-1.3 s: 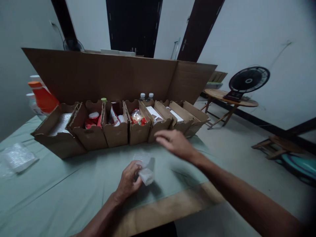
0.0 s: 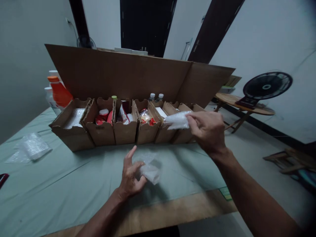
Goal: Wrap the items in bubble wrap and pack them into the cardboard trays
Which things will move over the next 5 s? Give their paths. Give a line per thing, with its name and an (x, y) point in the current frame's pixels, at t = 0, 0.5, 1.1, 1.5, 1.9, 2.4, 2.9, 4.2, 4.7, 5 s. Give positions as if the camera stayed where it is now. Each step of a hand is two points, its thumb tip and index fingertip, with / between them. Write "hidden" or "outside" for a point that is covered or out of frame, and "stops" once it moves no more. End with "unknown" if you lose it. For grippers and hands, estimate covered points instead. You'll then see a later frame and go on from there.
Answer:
bunch of bubble wrap pieces: (150, 172) (150, 172) (155, 176) (155, 174) (146, 165) (129, 182) (127, 180) (117, 173) (105, 178) (35, 190)
folded bubble wrap piece: hidden hidden hidden hidden hidden hidden hidden hidden (99, 119) (71, 151)
left hand: (143, 174)/(146, 167) (142, 173)/(145, 155) (144, 181)/(154, 170) (144, 179)/(152, 168) (137, 170)/(139, 149) (122, 180)/(129, 167) (122, 180)/(127, 169) (111, 185)/(114, 178) (102, 180)/(104, 172) (28, 181)/(34, 178)
right hand: (182, 119)/(179, 120) (155, 117)/(153, 117) (151, 119)/(150, 122) (144, 128)/(141, 128) (168, 119)/(162, 119) (131, 145)/(124, 142) (129, 117)/(128, 116) unknown

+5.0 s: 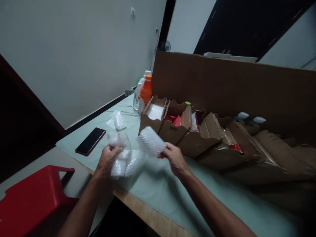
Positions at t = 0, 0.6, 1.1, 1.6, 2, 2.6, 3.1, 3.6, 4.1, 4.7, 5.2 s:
long bubble wrap strip: (155, 112) (155, 112) (155, 112) (155, 112) (155, 112) (155, 112) (153, 111) (157, 102) (122, 131) (127, 129) (126, 131)
bunch of bubble wrap pieces: (122, 155) (123, 135) (125, 133) (126, 140) (124, 139) (126, 137) (127, 132) (126, 133) (110, 140) (121, 143) (123, 137)
curled bubble wrap piece: (119, 120) (119, 120) (119, 120) (119, 120) (117, 114) (100, 132) stops
folded bubble wrap piece: (152, 142) (131, 131) hidden hidden hidden hidden hidden hidden hidden hidden hidden
left hand: (123, 148)/(122, 146) (128, 135)/(123, 124) (128, 135)/(126, 126) (128, 136)/(128, 129) (129, 136)/(130, 129) (128, 135)/(127, 129) (126, 135)/(126, 129) (127, 134)/(126, 128) (95, 122)/(103, 120) (121, 139)/(120, 129) (120, 139)/(118, 130)
right hand: (158, 147)/(159, 148) (135, 137)/(136, 137) (128, 141)/(127, 138) (118, 121)/(117, 121) (119, 112)/(120, 115) (122, 120)/(122, 120) (154, 116)/(153, 114) (158, 99)/(158, 101) (129, 129)/(127, 125) (130, 146)/(129, 136) (131, 154)/(128, 147)

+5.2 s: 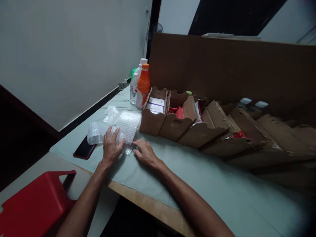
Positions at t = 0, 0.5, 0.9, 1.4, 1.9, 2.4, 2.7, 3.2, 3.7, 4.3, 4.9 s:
cardboard tray with red snack packets: (304, 146) (304, 146) (304, 146) outside outside outside outside (314, 204) (309, 194) stops
long bubble wrap strip: (128, 126) (128, 126) (128, 126) (128, 126) (128, 126) (128, 126) (128, 126) (128, 126) (128, 126) (128, 126) (127, 133)
left hand: (123, 138)/(119, 129) (167, 184)/(173, 175) (191, 184)/(194, 177) (195, 187)/(194, 179) (196, 186)/(195, 180) (196, 186)/(196, 181) (244, 214)/(245, 194) (266, 214)/(261, 189) outside outside (197, 226)/(201, 231)
right hand: (136, 152)/(131, 145) (167, 191)/(164, 182) (244, 232)/(236, 223) outside outside outside outside outside (255, 230)/(246, 212) (143, 144)/(144, 145) (137, 140)/(141, 145)

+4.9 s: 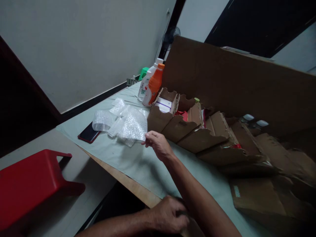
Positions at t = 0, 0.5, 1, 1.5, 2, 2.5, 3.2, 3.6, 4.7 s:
long bubble wrap strip: (133, 126) (173, 163) (194, 180) (187, 175) (187, 175) (198, 203) (201, 215) (203, 211) (196, 195)
left hand: (185, 221)/(188, 225) (162, 180)/(158, 163) (168, 195)/(172, 190) (175, 182)/(180, 177) (162, 174)/(165, 167) (167, 164)/(166, 166) (168, 211)/(187, 211) (173, 232)/(191, 232) (179, 206)/(183, 201)
right hand: (144, 133)/(146, 139) (231, 208)/(225, 216) outside/(242, 234) (199, 195)/(195, 183) (216, 191)/(211, 179) (227, 228)/(221, 219) outside/(193, 232) outside (205, 221)/(198, 209)

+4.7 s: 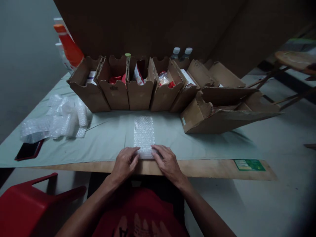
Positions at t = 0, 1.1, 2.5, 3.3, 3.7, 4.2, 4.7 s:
long bubble wrap strip: (144, 140) (145, 142) (151, 159) (295, 108) (235, 106) (244, 103) (271, 101)
left hand: (137, 155)/(140, 149) (137, 156)/(139, 148) (150, 161)/(151, 157) (174, 140)/(174, 141) (174, 141)/(177, 142) stops
right hand: (154, 153)/(150, 148) (149, 154)/(144, 149) (151, 158)/(150, 153) outside (239, 103)/(235, 102) (256, 99)/(253, 99) (280, 98)/(275, 95)

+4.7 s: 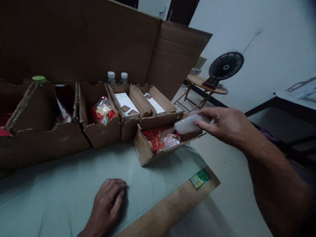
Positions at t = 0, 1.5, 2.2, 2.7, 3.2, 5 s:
cardboard tray with red snack packets: (165, 140) (165, 140) (168, 139) (121, 180) (76, 190) hidden
long bubble wrap strip: (190, 124) (157, 149) (129, 176) (102, 203) (42, 229) hidden
left hand: (121, 190)/(127, 187) (121, 190)/(127, 188) (157, 161)/(137, 137) (100, 222)/(104, 198) outside/(21, 212) outside/(155, 204)
right hand: (195, 121)/(191, 116) (163, 136)/(158, 133) (184, 148)/(179, 134) (147, 191)/(148, 171) (115, 199)/(127, 179) unknown

